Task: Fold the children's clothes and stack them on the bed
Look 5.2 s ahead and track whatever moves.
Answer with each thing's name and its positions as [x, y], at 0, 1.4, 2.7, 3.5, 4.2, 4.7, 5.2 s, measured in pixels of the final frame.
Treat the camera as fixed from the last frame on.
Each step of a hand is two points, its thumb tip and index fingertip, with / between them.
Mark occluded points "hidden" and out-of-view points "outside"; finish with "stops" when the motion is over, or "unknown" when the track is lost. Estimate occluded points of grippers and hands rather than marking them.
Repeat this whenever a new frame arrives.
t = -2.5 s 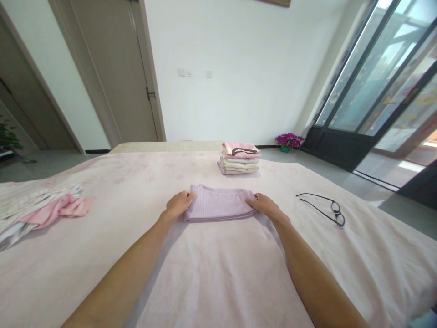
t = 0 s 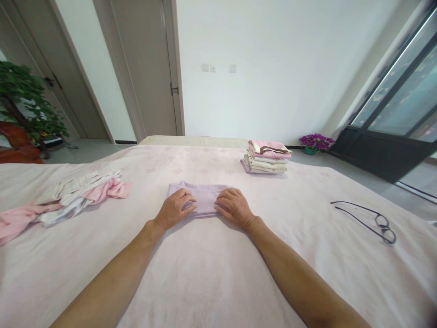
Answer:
lilac ribbed garment: [203, 200] [201, 199] [193, 197] [212, 195] [222, 187] [219, 197] [220, 193]
left hand: [195, 206]/[196, 202] [189, 216]/[194, 217] unknown
right hand: [216, 209]/[215, 206] [217, 213]/[216, 215] [190, 212]/[192, 196] [212, 190]/[210, 189] [229, 192]/[230, 184] [227, 196]/[233, 192] [230, 190]/[231, 189]

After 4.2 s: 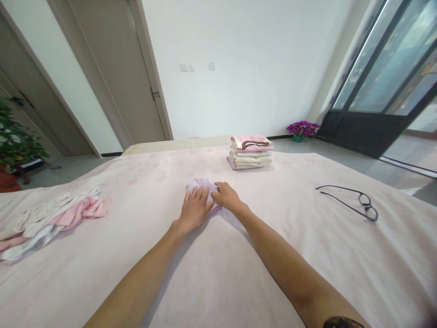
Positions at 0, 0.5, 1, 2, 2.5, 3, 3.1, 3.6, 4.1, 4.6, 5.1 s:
lilac ribbed garment: [204, 190] [203, 200] [201, 197] [225, 140] [219, 152] [214, 163] stops
cream striped pants: [46, 211] [46, 211] [46, 211] [46, 211] [46, 211] [46, 211] [46, 211] [46, 211] [46, 211] [46, 211] [36, 209]
left hand: [212, 202]/[210, 190] [191, 199]/[182, 188] [196, 194]/[194, 188] [192, 192]/[190, 188] [193, 192]/[192, 188] [193, 193]/[192, 189] [193, 193]/[192, 189] [194, 194]/[194, 190] [195, 195]/[197, 191] [182, 198]/[186, 191] [50, 217]/[39, 210]
right hand: [213, 194]/[214, 185] [211, 198]/[219, 192] [211, 192]/[214, 190] [232, 136]/[233, 138] unknown

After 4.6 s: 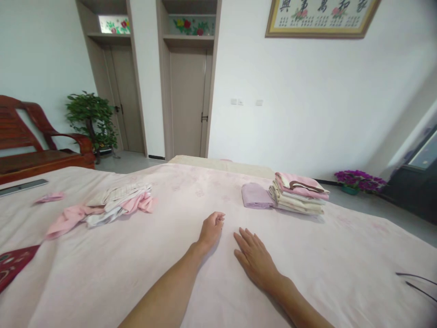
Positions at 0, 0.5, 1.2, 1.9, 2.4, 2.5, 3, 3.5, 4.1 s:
cream striped pants: [123, 193] [126, 192] [127, 190] [211, 229] [203, 233] [203, 235] [205, 261] [208, 258] [234, 250]
left hand: [221, 222]/[224, 215] [124, 201]/[120, 193] [114, 195]/[113, 194] [211, 213]/[215, 211] [189, 231]/[188, 226] [190, 232]/[188, 230] [210, 249]/[206, 245] [203, 228]/[203, 229] [236, 252]/[237, 226]
right hand: [237, 251]/[234, 235] [236, 249]/[234, 234] [237, 250]/[235, 235] [239, 250]/[236, 236] [243, 250]/[237, 231] [244, 249]/[237, 232] [231, 256]/[232, 259] [245, 238]/[240, 235] [271, 218]/[267, 217]

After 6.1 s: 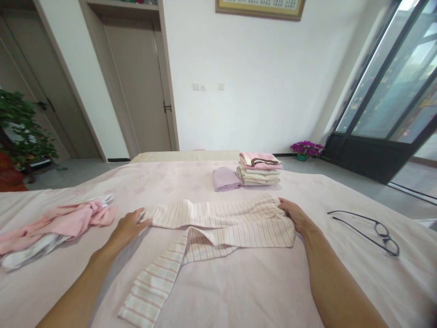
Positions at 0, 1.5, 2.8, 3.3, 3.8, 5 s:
cream striped pants: [225, 226] [223, 224] [231, 227] [246, 238] [245, 237] [245, 231]
right hand: [277, 210]/[271, 201] [275, 200]/[271, 198] [278, 216]/[274, 214] [282, 206]/[285, 214] unknown

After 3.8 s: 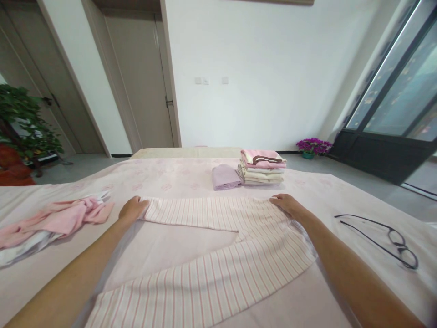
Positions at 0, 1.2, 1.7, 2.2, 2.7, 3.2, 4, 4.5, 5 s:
cream striped pants: [244, 239] [244, 234] [243, 235] [242, 232] [237, 234] [238, 234] [235, 243] [240, 239] [242, 236]
left hand: [149, 200]/[143, 205] [144, 284]/[132, 286] [127, 281]/[134, 266] unknown

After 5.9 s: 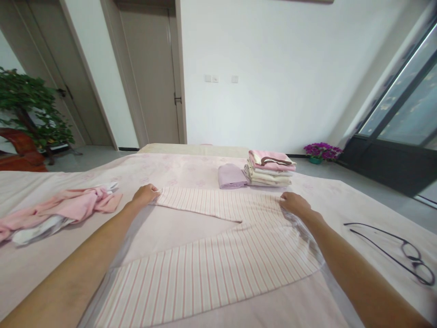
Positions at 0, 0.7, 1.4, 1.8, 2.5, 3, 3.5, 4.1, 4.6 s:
cream striped pants: [244, 232] [217, 258] [219, 266] [218, 273] [214, 266] [205, 216] [209, 216] stops
left hand: [159, 193]/[156, 192] [108, 245]/[106, 246] [80, 314]/[78, 324] [79, 325]/outside unknown
right hand: [283, 202]/[283, 203] [306, 218]/[305, 213] [323, 242]/[319, 238] [333, 256]/[329, 257] [302, 228]/[304, 225] [272, 206]/[276, 207] [263, 219]/[261, 221] [258, 229]/[258, 235] [262, 234]/[259, 237]

